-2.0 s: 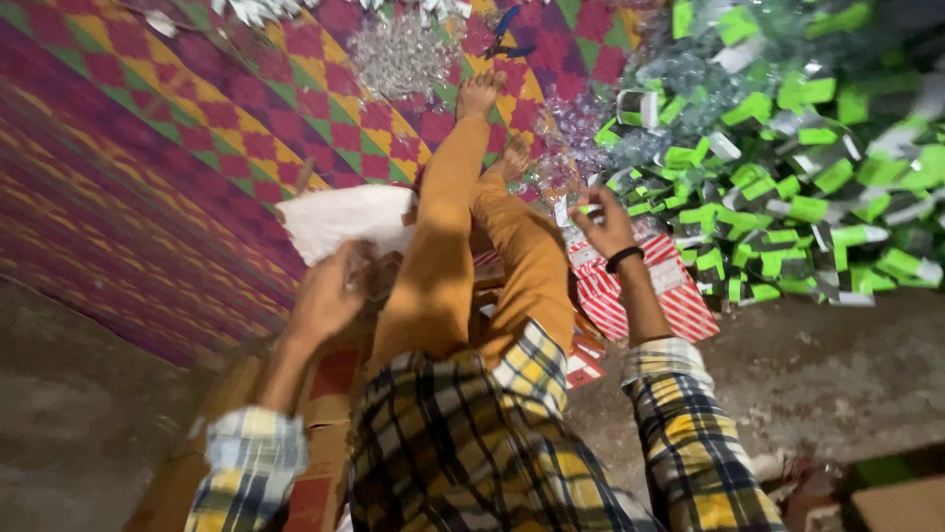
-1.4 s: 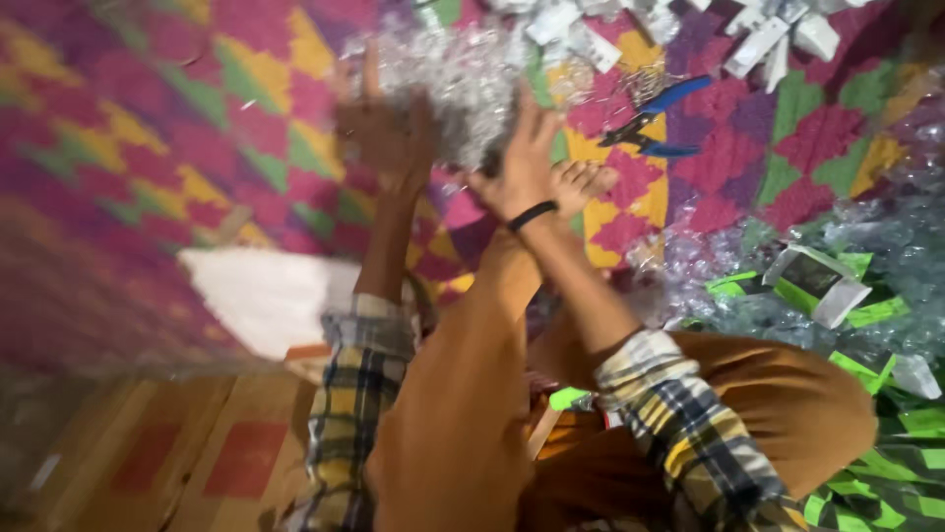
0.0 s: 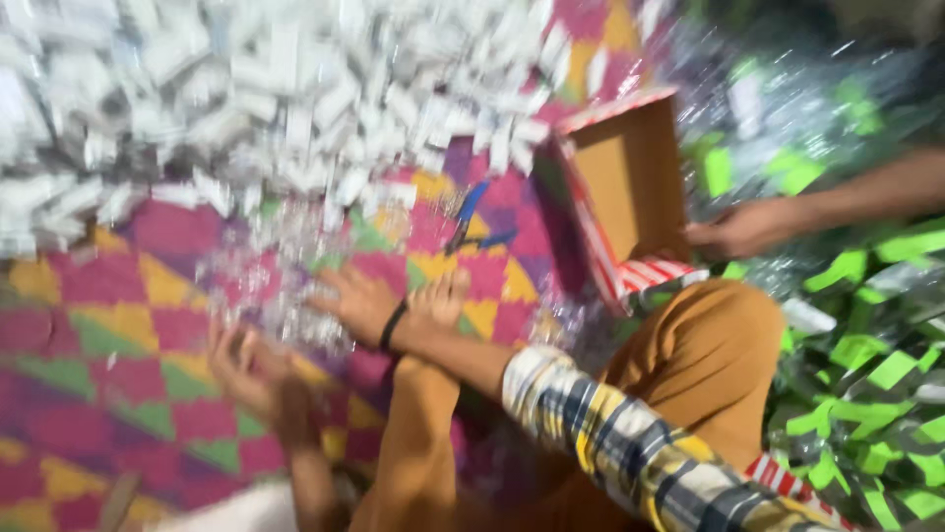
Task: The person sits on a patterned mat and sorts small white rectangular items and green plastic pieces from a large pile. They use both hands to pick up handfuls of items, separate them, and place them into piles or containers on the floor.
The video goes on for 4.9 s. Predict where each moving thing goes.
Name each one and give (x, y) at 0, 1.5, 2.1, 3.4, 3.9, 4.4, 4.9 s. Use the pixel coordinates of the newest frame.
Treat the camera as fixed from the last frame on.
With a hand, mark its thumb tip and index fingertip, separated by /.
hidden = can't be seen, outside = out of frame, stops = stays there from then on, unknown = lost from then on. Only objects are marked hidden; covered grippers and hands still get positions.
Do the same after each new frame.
pile of small clear plastic pieces: (288, 293) (321, 349) stops
handful of white rectangular pieces: hidden (350, 189) (339, 206) hidden hidden (610, 152) (610, 152)
handful of white rectangular pieces: hidden hidden hidden hidden hidden (378, 151) (425, 126)
left hand: (256, 348)/(242, 334) (335, 175)/(204, 161) (280, 169)/(216, 150) (734, 159)/(719, 139) (495, 152)/(471, 144) (297, 119)/(216, 132) (435, 119)/(409, 97)
right hand: (346, 312)/(309, 306) (376, 212)/(354, 104) (338, 167)/(370, 123) (746, 142)/(735, 133) (627, 161)/(665, 130) (435, 111)/(475, 84) (462, 125)/(455, 105)

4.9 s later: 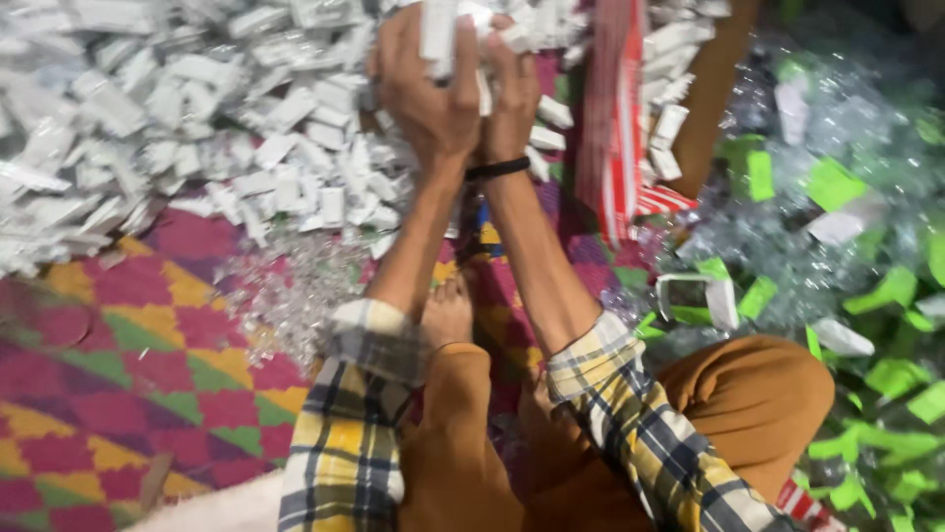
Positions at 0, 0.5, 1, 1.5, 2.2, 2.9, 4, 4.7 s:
handful of white rectangular pieces: (458, 41) (817, 122) (766, 101) (726, 69) hidden hidden hidden hidden
handful of white rectangular pieces: hidden hidden hidden hidden (340, 2) (580, 44) (713, 102) (688, 76)
left hand: (469, 26)/outside (795, 153)/(772, 86) (799, 152)/(826, 100) (637, 122)/(627, 75) outside (596, 32)/(586, 3) (722, 70)/(727, 27) (656, 141)/(680, 70)
right hand: (501, 45)/(495, 22) (796, 159)/(827, 144) (716, 173)/(757, 141) (737, 139)/(780, 100) outside (610, 42)/(640, 14) (682, 145)/(738, 119) (714, 84)/(740, 46)

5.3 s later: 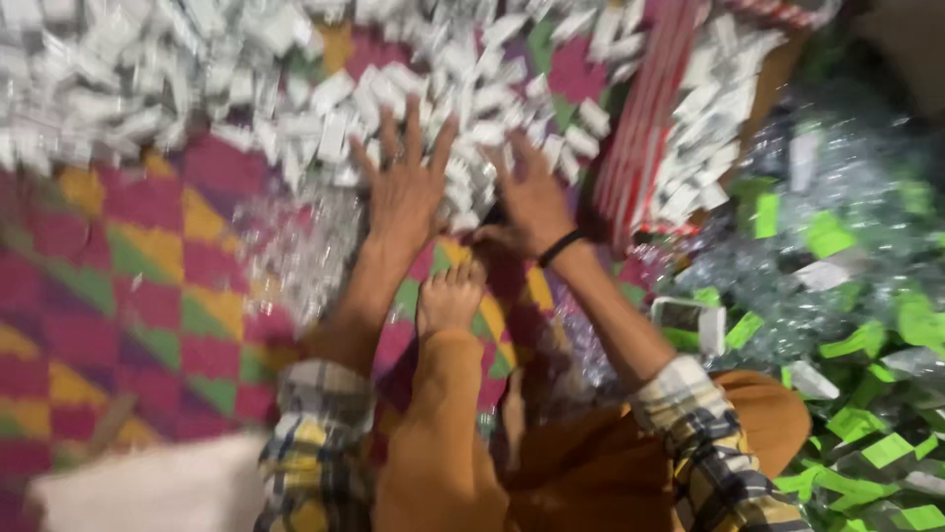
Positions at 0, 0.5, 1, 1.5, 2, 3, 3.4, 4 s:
handful of white rectangular pieces: hidden hidden hidden (426, 142) (429, 132) (793, 117) hidden hidden
handful of white rectangular pieces: hidden hidden hidden (504, 146) (789, 238) hidden hidden hidden
left hand: (447, 211)/(447, 112) (457, 145)/(440, 80) (447, 195)/(419, 112) (433, 169)/(415, 110) (440, 142)/(425, 125) (818, 132)/(803, 110) (797, 122)/(766, 111) unknown
right hand: (482, 227)/(486, 136) (491, 165)/(520, 99) (448, 176)/(453, 95) (505, 158)/(519, 120) (760, 217)/(796, 216) (665, 187)/(729, 164) (667, 195)/(713, 178) (715, 250)/(740, 242)

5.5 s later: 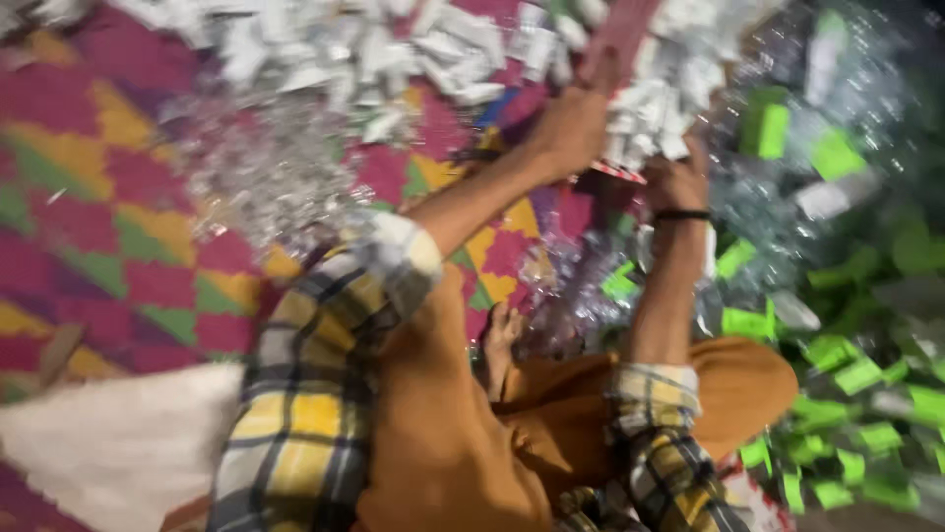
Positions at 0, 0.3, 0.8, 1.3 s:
red and white striped cardboard box: (664, 77) (653, 34) (513, 53) (448, 56)
left hand: (594, 122)/(598, 80) (562, 119)/(552, 95) (429, 123)/(413, 133) (390, 113)/(387, 86)
right hand: (647, 156)/(656, 137) (666, 143)/(666, 112) (581, 92)/(577, 54) (561, 89)/(562, 1)

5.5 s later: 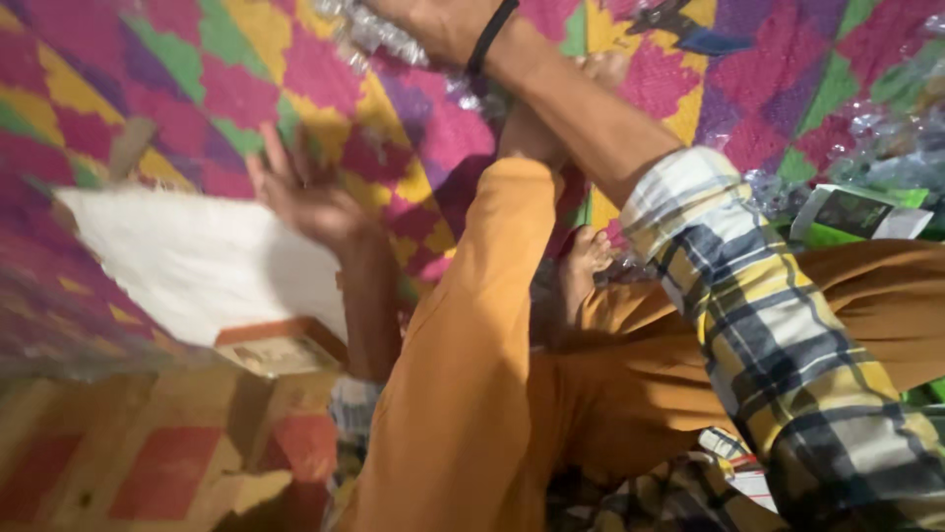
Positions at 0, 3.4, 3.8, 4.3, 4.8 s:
pile of small clear plastic pieces: hidden (484, 173) (484, 173) (474, 196) (470, 192)
left hand: (602, 115)/(614, 67) outside (469, 220)/(431, 202) (448, 196)/(426, 175) (550, 238)/(504, 193)

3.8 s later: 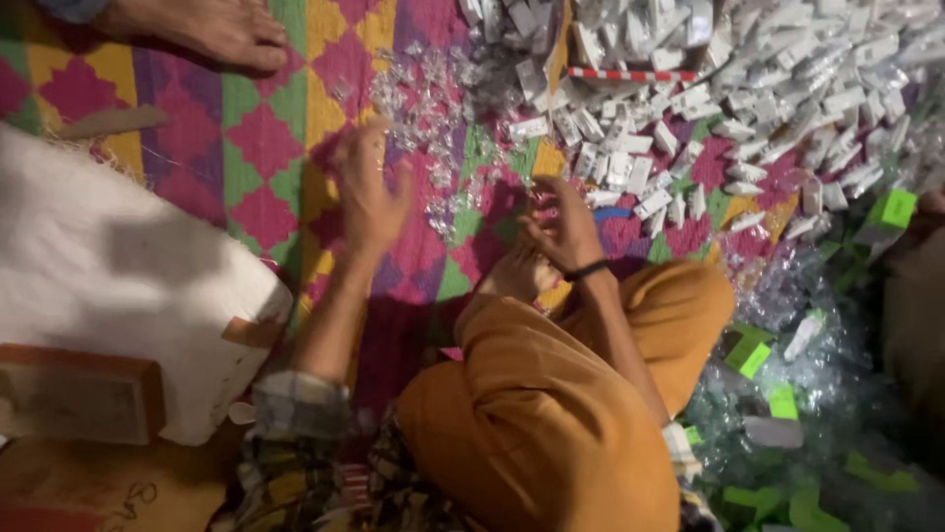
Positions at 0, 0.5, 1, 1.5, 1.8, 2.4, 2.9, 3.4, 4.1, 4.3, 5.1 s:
pile of small clear plastic pieces: (431, 126) (423, 143) (429, 130) (447, 147) (399, 149) stops
small white rectangular piece: hidden hidden hidden hidden hidden hidden hidden hidden (551, 160) (584, 174) hidden
left hand: (410, 157)/(390, 112) (389, 133)/(379, 101) (457, 231)/(442, 164) (449, 107)/(420, 48) (478, 117)/(464, 70) (443, 76)/(470, 34) (437, 86)/(458, 42) (402, 74)/(412, 58) (454, 67)/(466, 59) (462, 69)/(461, 65) (472, 64)/(478, 65)
right hand: (528, 220)/(540, 180) (511, 201)/(518, 163) (536, 179)/(534, 168) (534, 180)/(545, 156) (514, 193)/(521, 170) (515, 197)/(521, 181) (516, 191)/(533, 165) (585, 166)/(621, 136) (555, 182)/(567, 164) (586, 179)/(578, 174) unknown

